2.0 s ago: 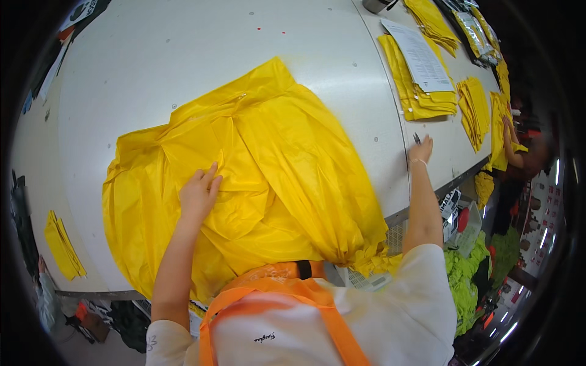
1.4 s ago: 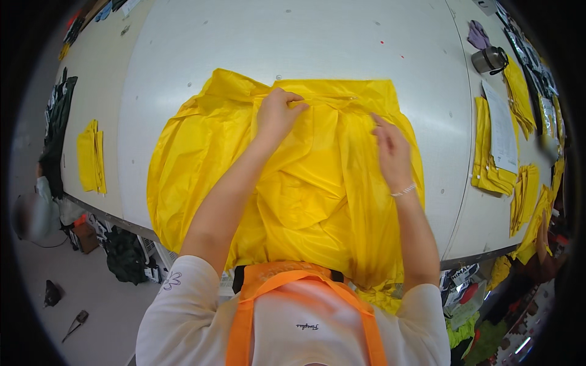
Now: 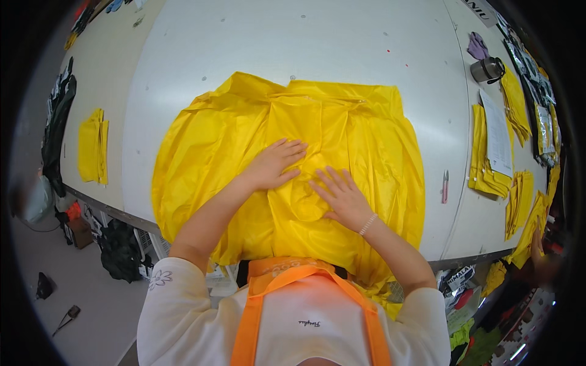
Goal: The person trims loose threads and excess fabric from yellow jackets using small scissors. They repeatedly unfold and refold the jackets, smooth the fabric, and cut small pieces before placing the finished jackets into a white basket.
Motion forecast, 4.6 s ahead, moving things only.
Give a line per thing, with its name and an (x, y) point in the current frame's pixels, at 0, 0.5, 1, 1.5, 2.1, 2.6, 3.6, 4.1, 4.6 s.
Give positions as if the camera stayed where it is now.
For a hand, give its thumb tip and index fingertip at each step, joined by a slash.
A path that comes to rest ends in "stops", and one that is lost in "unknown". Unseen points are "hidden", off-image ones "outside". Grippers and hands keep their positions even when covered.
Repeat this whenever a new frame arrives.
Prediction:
yellow rain jacket: (291, 178) (287, 181) (290, 180) (289, 179) (291, 176) (287, 173) (307, 173) (316, 171) (320, 168)
left hand: (297, 171)/(305, 153) (298, 184)/(303, 169) (299, 166)/(301, 153) (301, 145)/(301, 134) (278, 89)/(280, 85) (281, 90)/(286, 83) (350, 121)/(357, 102) (360, 118)/(358, 101) (345, 88)/(339, 90)
right hand: (331, 203)/(322, 182) (317, 157)/(325, 152) (313, 147)/(317, 144) (312, 132)/(315, 127) (312, 114)/(317, 111) (319, 88)/(327, 88) (368, 112)/(366, 105) (377, 106)/(378, 103) (392, 105)/(394, 103)

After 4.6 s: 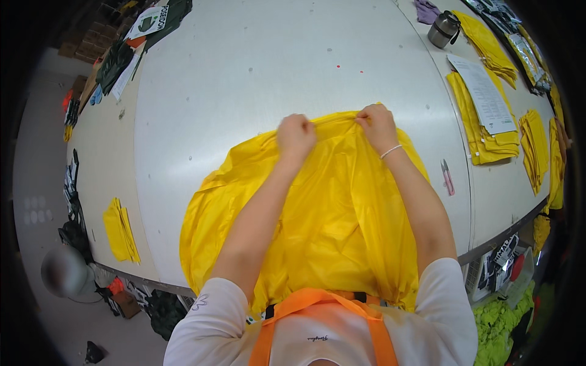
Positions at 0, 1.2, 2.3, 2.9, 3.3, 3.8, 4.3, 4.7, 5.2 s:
yellow rain jacket: (311, 209) (291, 219) (266, 240) (263, 277) (271, 283) (266, 281) (261, 285) (263, 283) (311, 227)
small pink thread scissors: (447, 178) (281, 133) (208, 137) (191, 256) (200, 280) (209, 279) (201, 282) (201, 282) (448, 168)
left hand: (308, 125)/(304, 129) (249, 143)/(249, 141) (209, 173)/(215, 169) (216, 216)/(212, 208) (226, 228)/(219, 223) (215, 231)/(219, 226) (216, 241)/(219, 237) (215, 236)/(218, 227) (250, 210)/(250, 204)
right hand: (360, 121)/(361, 118) (297, 133)/(300, 127) (227, 128)/(240, 123) (227, 219)/(230, 207) (234, 235)/(241, 227) (244, 245)/(245, 231) (235, 243)/(237, 231) (233, 242)/(235, 232) (443, 171)/(447, 167)

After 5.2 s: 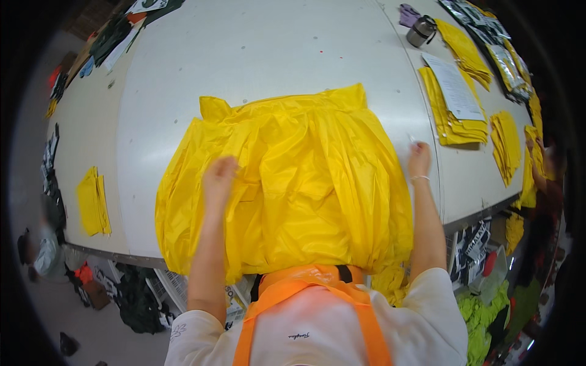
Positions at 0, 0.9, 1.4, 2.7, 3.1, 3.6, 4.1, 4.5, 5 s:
yellow rain jacket: (286, 183) (298, 274) outside (161, 158) (221, 159) (223, 161) (217, 174) (214, 174) (232, 167)
small pink thread scissors: (415, 143) (445, 168) (445, 168) hidden hidden hidden hidden hidden hidden
left hand: (230, 162)/(230, 159) (342, 343)/(361, 332) outside unknown
right hand: (410, 146)/(414, 144) (332, 201)/(331, 187) outside/(475, 364) unknown

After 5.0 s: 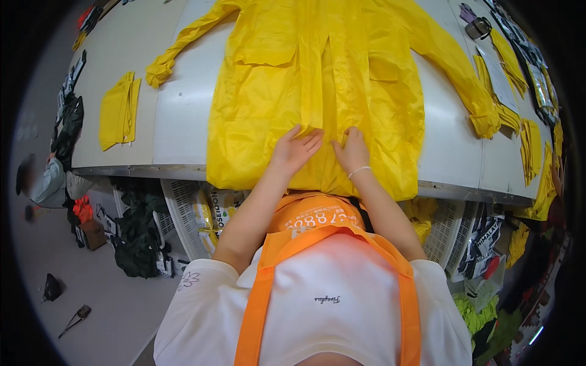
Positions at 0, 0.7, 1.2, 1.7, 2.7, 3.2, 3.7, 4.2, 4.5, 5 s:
yellow rain jacket: (322, 69) (329, 73) (332, 73) (325, 73) (330, 78) (329, 79) (330, 91) (332, 97) (332, 89) (341, 99)
left hand: (298, 125)/(309, 126) (325, 125)/(330, 126) (335, 130)/(341, 135) (335, 130)/(342, 137) (325, 142)/(332, 146) (321, 167)/(322, 166) (328, 194)/(334, 194) (333, 191)/(336, 192) (337, 190)/(335, 180) (334, 228)/(323, 219)
right hand: (338, 137)/(349, 135) (351, 126)/(351, 139) (338, 141)/(345, 138) (338, 147)/(339, 151) (335, 145)/(335, 148) (330, 159)/(331, 155) (341, 188)/(341, 185) (343, 194)/(343, 184) (345, 191)/(346, 186) (353, 22)/(351, 20)

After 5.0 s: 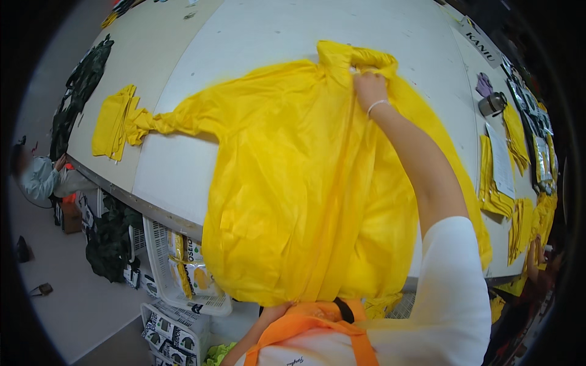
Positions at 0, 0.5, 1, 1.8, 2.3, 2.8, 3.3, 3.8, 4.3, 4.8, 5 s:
yellow rain jacket: (325, 178) (315, 171) (321, 173) (317, 178) (324, 182) (324, 164) (331, 164) (334, 163) (328, 162) (321, 170) (321, 170)
small pink thread scissors: hidden (477, 214) (477, 214) (477, 214) (477, 214) (482, 165) (376, 59) (375, 58) (377, 60) (469, 170) (475, 208)
left hand: (294, 300)/(286, 287) (284, 267)/(282, 270) (332, 89)/(328, 97) (331, 88)/(327, 95) (325, 90)/(316, 74) (350, 61)/(348, 68) (364, 54)/(360, 62) (363, 55)/(359, 63) (363, 56)/(359, 63) (369, 127)/(378, 131) (415, 236)/(415, 248)
right hand: (360, 91)/(357, 88) (350, 105)/(363, 94) (346, 94)/(346, 97) (339, 94)/(338, 93) (470, 189)/(469, 189) (475, 173)/(481, 169) (369, 75)/(374, 72) (370, 73)/(373, 72) (369, 75)/(373, 72) (466, 176)/(469, 176) (473, 208)/(476, 211)

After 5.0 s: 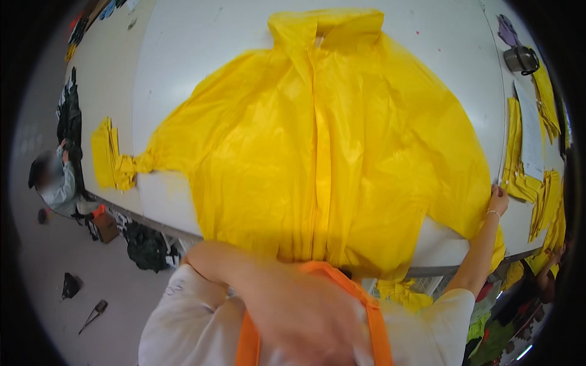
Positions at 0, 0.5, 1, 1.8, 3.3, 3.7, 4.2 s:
yellow rain jacket: (319, 146) (319, 146) (318, 146) (323, 147) (317, 114) (315, 119) (316, 124)
small pink thread scissors: (497, 186) (495, 214) (495, 214) (495, 214) hidden hidden hidden
left hand: (321, 353)/(336, 346) (290, 148)/(293, 148) (312, 136)/(310, 143) (176, 165)/(172, 174) (299, 115)/(285, 118) (298, 118)/(297, 128) (297, 208)/(285, 215)
right hand: (496, 183)/(499, 186) (452, 153)/(454, 145) (321, 144)/(325, 144) (444, 201)/(436, 216) (308, 126)/(316, 126) (299, 135)/(306, 132) (313, 175)/(321, 170)

